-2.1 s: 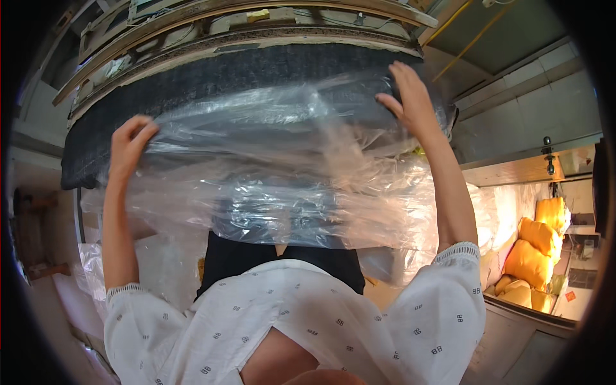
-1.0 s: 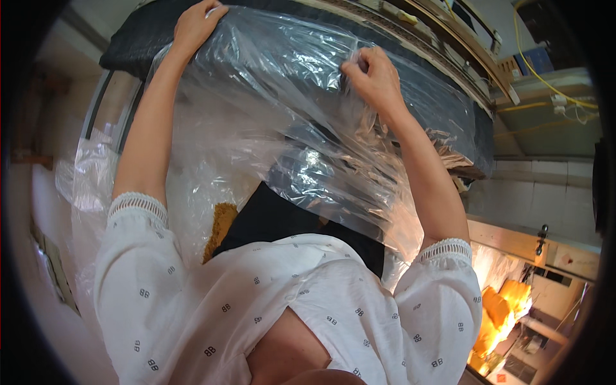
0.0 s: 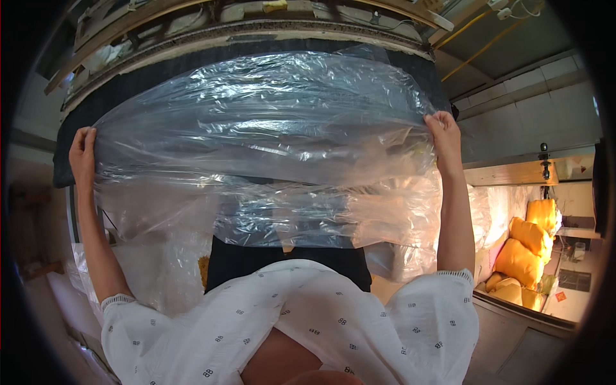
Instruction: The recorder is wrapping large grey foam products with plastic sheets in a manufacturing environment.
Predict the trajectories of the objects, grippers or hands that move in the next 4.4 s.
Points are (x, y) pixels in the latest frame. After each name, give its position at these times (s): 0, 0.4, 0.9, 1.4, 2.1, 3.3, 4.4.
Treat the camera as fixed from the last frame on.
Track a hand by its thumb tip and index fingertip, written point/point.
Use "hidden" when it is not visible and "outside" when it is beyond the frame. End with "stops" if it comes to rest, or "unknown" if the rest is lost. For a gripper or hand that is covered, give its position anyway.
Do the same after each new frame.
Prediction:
large clear plastic sheet: (269, 149) (275, 147) (265, 146) (258, 150) (258, 155) (254, 125) (219, 145)
left hand: (91, 131)/(92, 131) (92, 130)/(91, 129) (91, 131)/(90, 128) (62, 178)/(61, 175) (70, 218)/(71, 213) (90, 74)/(93, 79) (294, 31)/(292, 25)
right hand: (430, 115)/(431, 116) (486, 82)/(487, 76) (429, 144)/(430, 141) (362, 72)/(366, 49) (375, 21)/(372, 20) (408, 33)/(418, 40) (286, 122)/(272, 100)

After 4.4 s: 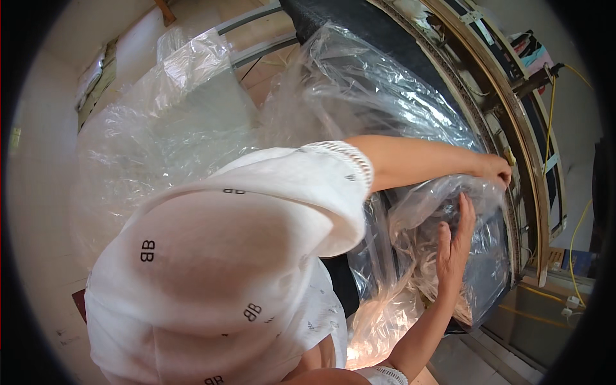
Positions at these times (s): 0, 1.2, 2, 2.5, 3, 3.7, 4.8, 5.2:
large clear plastic sheet: (404, 168) (404, 168) (446, 277) (454, 279) (441, 237) (414, 290) (399, 198) (382, 167)
left hand: (501, 193)/(503, 187) (319, 107)/(327, 75) (363, 308)/(390, 299) (429, 290)/(447, 286) outside (373, 2)/outside (379, 6)/(377, 11) (392, 4)/(392, 6)
right hand: (455, 225)/(465, 208) (442, 213)/(446, 206) (410, 299)/(420, 292) (430, 308)/(448, 300) (426, 301)/(437, 308) outside (510, 297)/(513, 297) (323, 146)/(325, 127)

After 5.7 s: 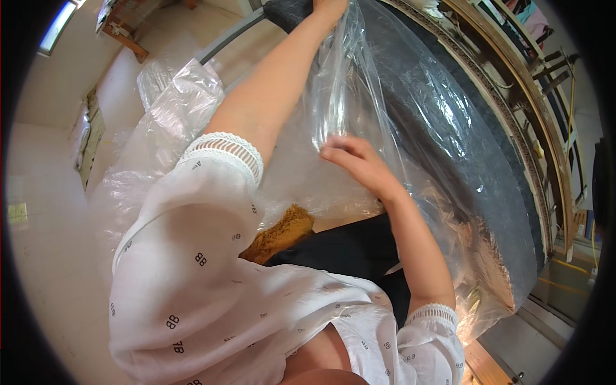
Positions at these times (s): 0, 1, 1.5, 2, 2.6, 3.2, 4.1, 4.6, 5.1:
large clear plastic sheet: (404, 149) (429, 189) (434, 267) (445, 247) (444, 220) (413, 215) (459, 204) (439, 165) (447, 181)
right hand: (327, 156)/(321, 151) (504, 355)/(487, 348) (462, 334)/(471, 327) (509, 314)/(521, 309) (533, 283)/(532, 280) (495, 280)/(494, 277) (570, 269)/(570, 264) (549, 250)/(549, 250) (550, 250)/(548, 260)

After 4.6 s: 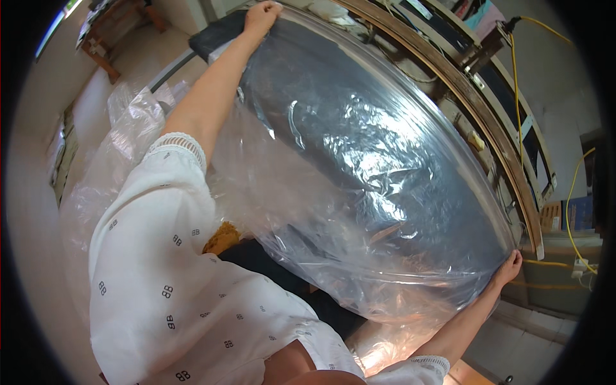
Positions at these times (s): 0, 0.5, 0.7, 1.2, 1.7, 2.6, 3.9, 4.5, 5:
large clear plastic sheet: (356, 173) (366, 189) (369, 196) (376, 199) (391, 254) (415, 272) (329, 164) (324, 213) (368, 334)
left hand: (276, 9)/(272, 12) (281, 3)/(274, 7) outside outside (475, 207)/(493, 180) (210, 39)/(208, 41) (282, 21)/(277, 24) (284, 20)/(279, 21) (280, 18)/(274, 15)
right hand: (514, 248)/(514, 247) (515, 247)/(515, 258) (516, 246)/(515, 255) (509, 254)/(505, 261) (489, 300)/(487, 306) (541, 328)/(541, 321) (284, 118)/(288, 108) (451, 344)/(451, 317) unknown

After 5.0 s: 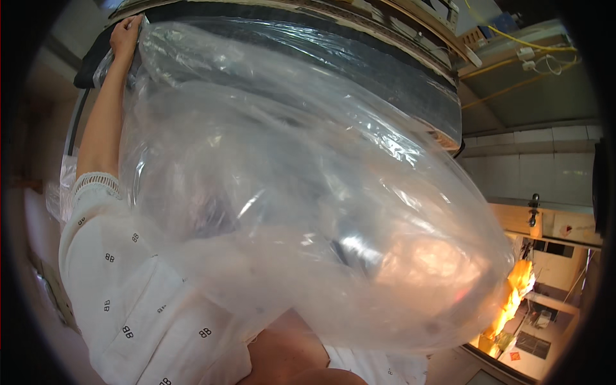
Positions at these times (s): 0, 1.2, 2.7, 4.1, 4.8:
large clear plastic sheet: (308, 188) (290, 135) (266, 108) (274, 108) (329, 155)
left hand: (130, 35)/(126, 37) (101, 70)/(99, 72) (103, 44)/(102, 47) (89, 34)/(84, 30) (226, 23)/(225, 25)
right hand: (561, 260)/(563, 256) (443, 115)/(452, 114) (449, 59)/(448, 60) (438, 80)/(440, 89) (462, 252)/(462, 254)

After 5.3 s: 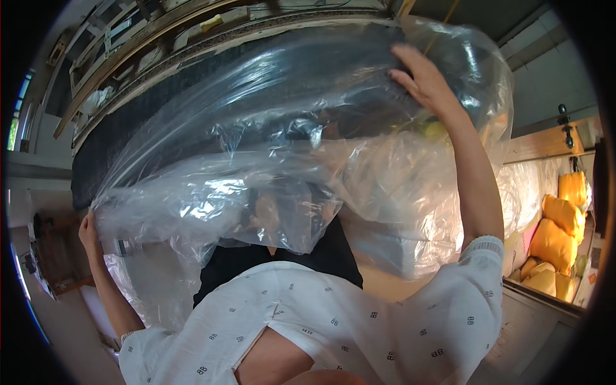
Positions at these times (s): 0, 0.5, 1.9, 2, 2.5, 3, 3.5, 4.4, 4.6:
large clear plastic sheet: (289, 149) (229, 172) (220, 166) (226, 168) (230, 157) (230, 169) (230, 175) (237, 199) (201, 171)
left hand: (88, 214)/(91, 215) (98, 155)/(101, 159) (92, 148)/(91, 149) (88, 157)/(88, 157) (91, 164)/(90, 162) (67, 196)/(67, 193) (60, 210)/(61, 208) (93, 264)/(94, 260) (63, 235)/(64, 230)
right hand: (401, 59)/(404, 43) (415, 47)/(419, 46) (448, 88)/(432, 79) (448, 106)/(438, 106) (436, 91)/(443, 87) (354, 82)/(358, 59) (367, 68)/(380, 69) (360, 58)/(365, 55) (380, 0)/(378, 4)

